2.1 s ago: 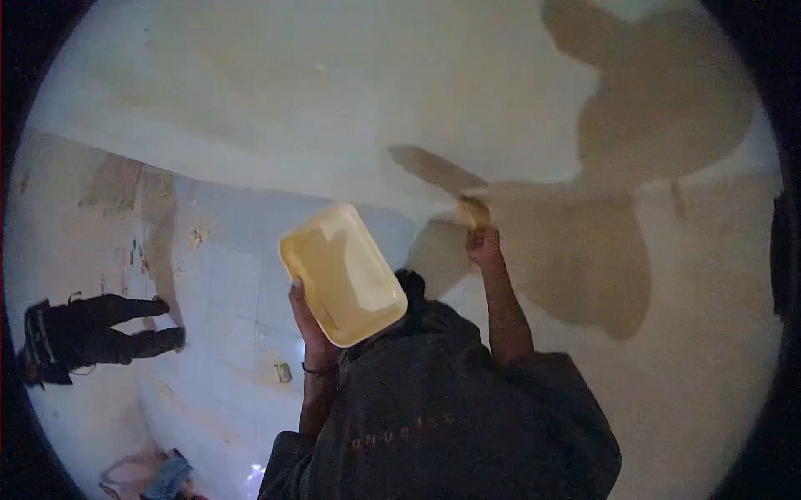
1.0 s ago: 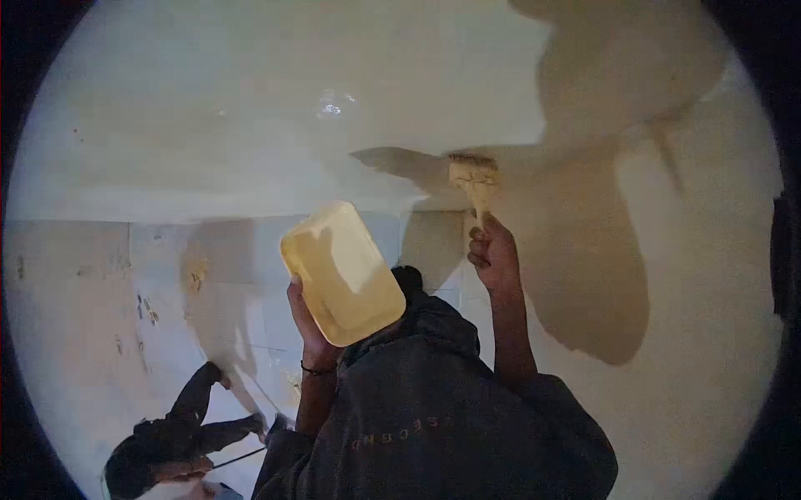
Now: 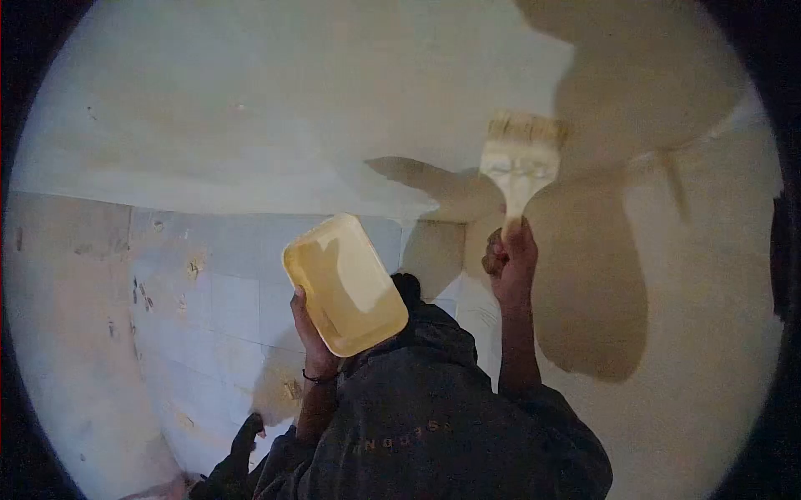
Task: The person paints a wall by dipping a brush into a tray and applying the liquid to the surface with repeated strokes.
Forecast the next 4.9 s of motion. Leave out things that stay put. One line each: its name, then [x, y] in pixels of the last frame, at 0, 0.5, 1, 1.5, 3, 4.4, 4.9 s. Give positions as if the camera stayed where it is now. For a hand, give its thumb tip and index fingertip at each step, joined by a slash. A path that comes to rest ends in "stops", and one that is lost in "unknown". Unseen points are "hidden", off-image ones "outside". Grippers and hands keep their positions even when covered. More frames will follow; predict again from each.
yellow plastic paint tray: [344, 285] [353, 307] [367, 360] [367, 361] [310, 365] [350, 357] [353, 357]
wide paintbrush: [519, 166] [476, 213] [455, 243] [453, 233] [740, 408] [486, 268] [476, 263]
left hand: [295, 289]/[321, 266] [301, 318]/[323, 291] [320, 378]/[334, 349] [319, 378]/[334, 348] [270, 361]/[297, 340] [303, 359]/[323, 334] [311, 362]/[328, 334]
right hand: [522, 224]/[503, 209] [473, 246]/[465, 245] [453, 252]/[448, 258] [456, 242]/[453, 249] [729, 431]/[750, 382] [482, 294]/[476, 294] [468, 270]/[464, 276]

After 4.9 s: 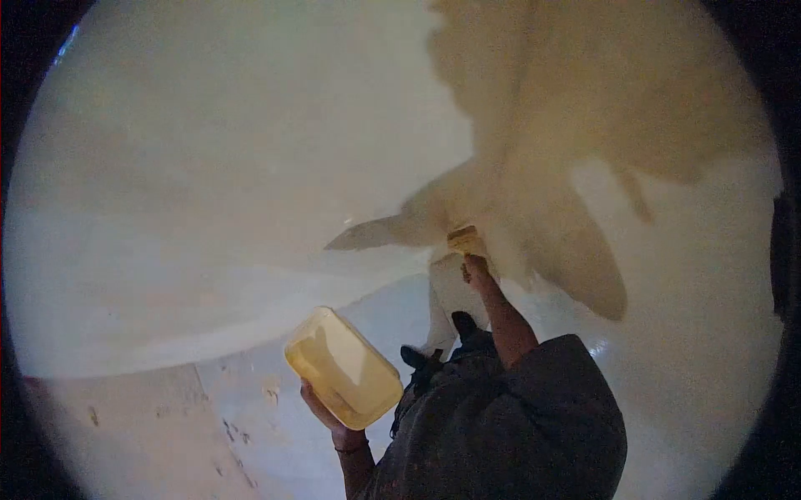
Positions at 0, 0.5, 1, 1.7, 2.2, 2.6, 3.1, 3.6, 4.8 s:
yellow plastic paint tray: [343, 367] [353, 384] [350, 387] [340, 376] [338, 368] [327, 370] [337, 377] [335, 397] [327, 382]
wide paintbrush: [466, 242] [483, 228] hidden [520, 136] [475, 225] [439, 244] [437, 245] [580, 330] [451, 279]
left hand: [301, 381]/[315, 356] [304, 388]/[327, 363] [302, 385]/[334, 362] [293, 382]/[318, 356] [294, 375]/[313, 356] [288, 381]/[303, 360] [301, 385]/[318, 361] [300, 401]/[317, 382] [295, 390]/[309, 373]
right hand: [462, 253]/[463, 261] [502, 256]/[499, 268] unknown

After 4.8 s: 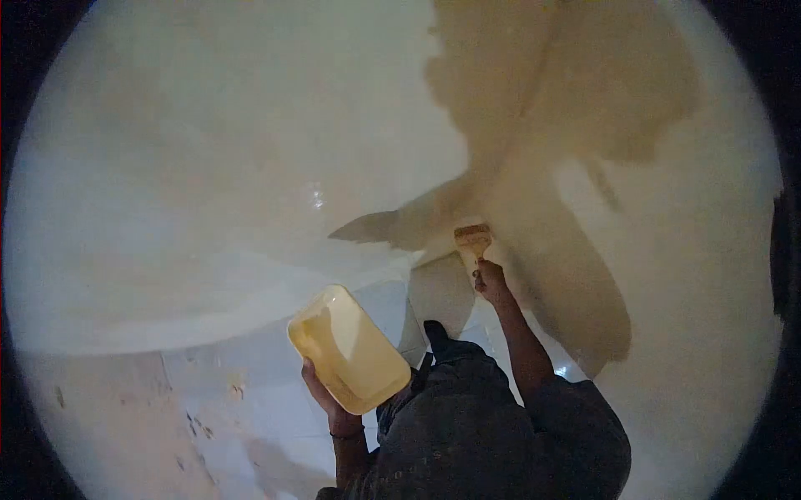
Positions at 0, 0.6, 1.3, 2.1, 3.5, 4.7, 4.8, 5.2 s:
yellow plastic paint tray: [348, 349] [326, 361] [322, 353] [304, 337] [262, 329] [292, 316] [297, 316] [305, 321]
wide paintbrush: [476, 242] [340, 250] [296, 337] [283, 322] [260, 331] [293, 315] [302, 312] [308, 313]
left hand: [303, 361]/[322, 336] [301, 389]/[307, 359] [310, 388]/[304, 362] [299, 369]/[290, 344] [236, 346]/[252, 317] [265, 320]/[284, 300] [270, 320]/[289, 300] [280, 325]/[299, 305]
right hand: [478, 257]/[475, 262] [376, 266]/[374, 270] [323, 307]/[325, 317] [304, 287]/[309, 300] [288, 351]/[295, 355] [317, 343]/[317, 341] [324, 342]/[325, 339] [330, 340]/[333, 326]

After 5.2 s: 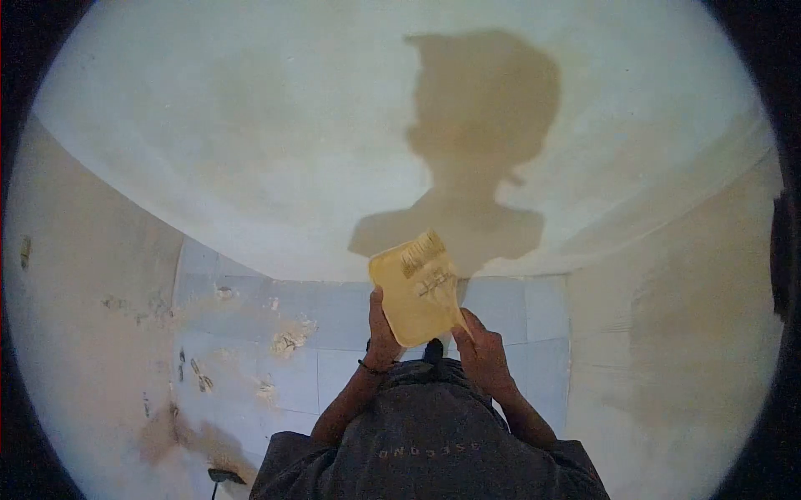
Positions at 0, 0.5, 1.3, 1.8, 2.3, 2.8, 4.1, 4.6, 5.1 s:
yellow plastic paint tray: [413, 292] [406, 301] [418, 288] [414, 295] [416, 302] [415, 307] [399, 306] [391, 298] [389, 289]
left hand: [376, 285]/[409, 270] [372, 294]/[398, 282] [381, 280]/[410, 267] [380, 285]/[407, 274] [384, 294]/[404, 287] [382, 300]/[396, 293] [366, 300]/[380, 294] [359, 290]/[374, 285] [352, 281]/[374, 274]

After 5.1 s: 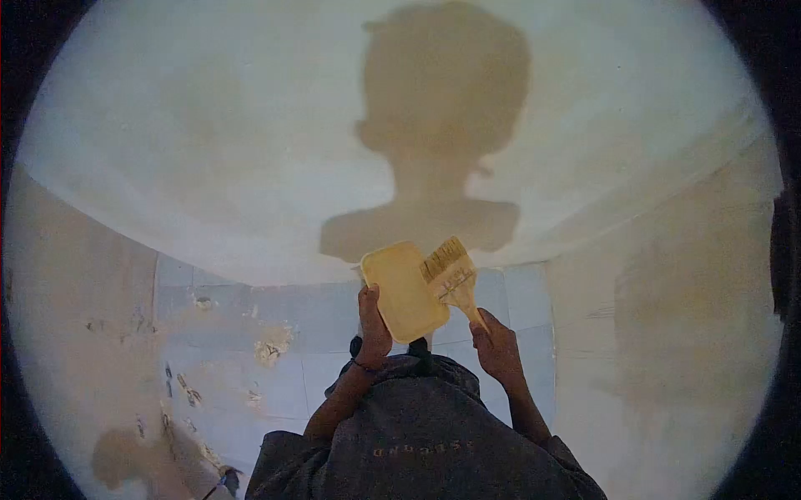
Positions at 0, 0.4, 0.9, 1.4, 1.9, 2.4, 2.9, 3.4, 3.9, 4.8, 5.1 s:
yellow plastic paint tray: [404, 292] [394, 280] [341, 279] [329, 295] [349, 302] [355, 305] [346, 300] [344, 299] [343, 293] [344, 286] [343, 285]
wide paintbrush: [454, 284] [451, 282] [456, 243] [430, 228] [463, 201] [566, 69] [498, 110] [448, 213] [425, 254] [430, 200] [454, 144]
left hand: [369, 289]/[386, 279] [362, 277]/[376, 270] [306, 283]/[326, 265] [300, 304]/[311, 285] [313, 308]/[330, 287] [319, 309]/[339, 289] [313, 307]/[328, 286] [309, 308]/[321, 288] [313, 304]/[323, 280] [312, 290]/[330, 273] [314, 287]/[331, 270]
right hand: [478, 321]/[475, 317] [477, 319]/[477, 313] [472, 277]/[465, 283] [436, 238]/[435, 246] [478, 231]/[466, 235] [586, 152]/[550, 142] [509, 161]/[487, 168] [453, 246]/[445, 255] [424, 267]/[425, 275] [441, 221]/[431, 230] [467, 186]/[449, 195]

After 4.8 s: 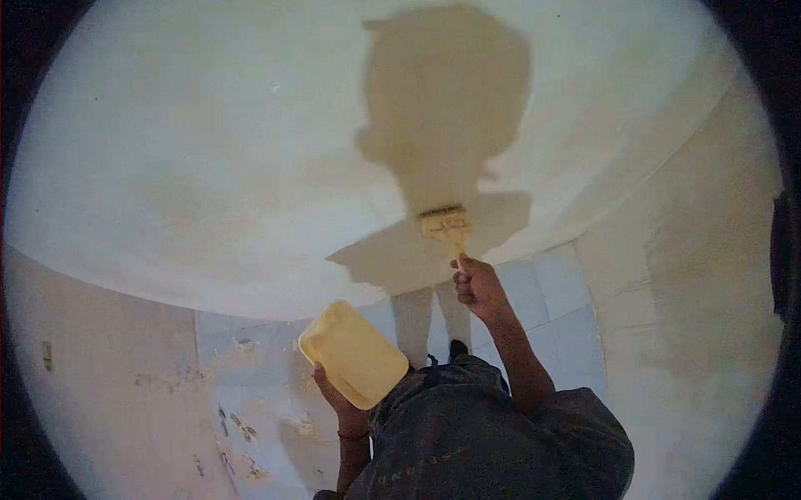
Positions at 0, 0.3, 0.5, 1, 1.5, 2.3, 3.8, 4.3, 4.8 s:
yellow plastic paint tray: [353, 354] [352, 352] [354, 347] [346, 357] [346, 371] [334, 345] [377, 352] [372, 352] [364, 358]
wide paintbrush: [447, 227] [451, 161] [469, 35] [425, 98] [444, 250] [462, 275] outside [556, 58] [502, 191]
left hand: [315, 365]/[336, 339] [317, 360]/[338, 334] [318, 357]/[340, 332] [310, 364]/[330, 340] [303, 381]/[322, 355] [285, 362]/[302, 331] [322, 360]/[352, 324] [324, 367]/[343, 337] [322, 385]/[329, 361]
right hand: [464, 253]/[454, 265] [482, 222]/[460, 235] [504, 120]/[461, 133] [445, 163]/[424, 163] [457, 291]/[448, 292] [451, 279]/[453, 286] [665, 18]/[617, 10] [592, 130]/[562, 134] [522, 231]/[510, 240]

